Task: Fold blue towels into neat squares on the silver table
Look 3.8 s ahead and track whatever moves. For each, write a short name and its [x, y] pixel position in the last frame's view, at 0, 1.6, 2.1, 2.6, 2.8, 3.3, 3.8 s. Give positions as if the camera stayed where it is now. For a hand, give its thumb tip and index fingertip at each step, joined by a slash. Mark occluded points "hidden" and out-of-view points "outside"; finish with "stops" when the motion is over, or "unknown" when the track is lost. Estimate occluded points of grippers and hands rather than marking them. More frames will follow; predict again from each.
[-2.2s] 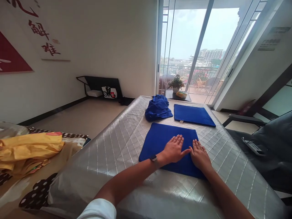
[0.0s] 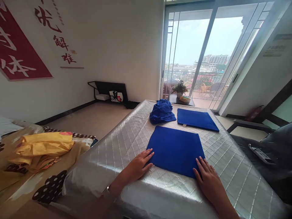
blue towel with white tag: [176, 150] [178, 150] [203, 175] [203, 143] [204, 101] [196, 117] [197, 118]
left hand: [152, 164]/[155, 153] [143, 158]/[148, 154] [135, 152]/[144, 148] [171, 108]/[175, 112] [179, 90]/[184, 91] [180, 121]/[183, 120] [182, 124]/[183, 122]
right hand: [194, 169]/[195, 159] [231, 180]/[218, 168] unknown

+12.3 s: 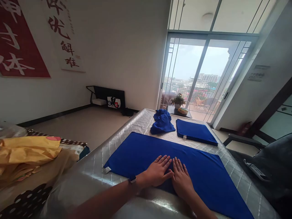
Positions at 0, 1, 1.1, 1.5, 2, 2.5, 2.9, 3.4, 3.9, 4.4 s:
left hand: [172, 175]/[174, 160] [122, 164]/[122, 151] [125, 161]/[123, 149] [171, 160]/[169, 150] [131, 150]/[128, 142] [168, 149]/[167, 143] [165, 147]/[163, 141] [138, 137]/[135, 133] stops
right hand: [170, 171]/[172, 161] [226, 198]/[224, 189] [222, 191]/[221, 183] [170, 160]/[172, 152] [219, 180]/[219, 172] [174, 153]/[175, 147] [175, 152]/[176, 146] [210, 159]/[213, 155] [212, 158]/[215, 155] [166, 149]/[169, 143]

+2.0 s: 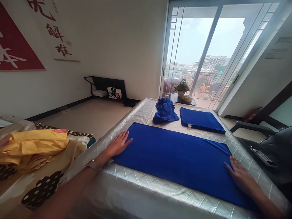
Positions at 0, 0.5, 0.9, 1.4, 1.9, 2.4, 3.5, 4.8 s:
left hand: [134, 141]/[130, 133] [172, 139]/[171, 132] [169, 137]/[167, 131] [140, 127]/[137, 123] stops
right hand: [225, 168]/[225, 160] [179, 142]/[179, 136] [180, 141]/[181, 135] [216, 148]/[219, 143] [219, 147]/[221, 143] [170, 138]/[173, 133] [218, 148]/[218, 143] [230, 139]/[227, 131]

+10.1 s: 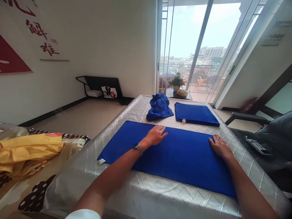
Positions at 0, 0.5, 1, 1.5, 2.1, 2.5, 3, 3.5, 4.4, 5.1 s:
left hand: [167, 134]/[166, 128] [146, 128]/[144, 123] [137, 125]/[133, 121] [137, 125]/[133, 121] [135, 125]/[133, 119] [167, 143]/[166, 133] [128, 139]/[124, 131] [126, 139]/[122, 132] [125, 138]/[121, 131] [141, 154]/[140, 141]
right hand: [210, 138]/[214, 135] [210, 139]/[214, 135] [211, 138]/[215, 134] [161, 139]/[167, 131] [208, 142]/[215, 138] [208, 142]/[214, 138] [207, 142]/[213, 138] [187, 142]/[189, 134] [217, 159]/[223, 151] [218, 159]/[222, 150]

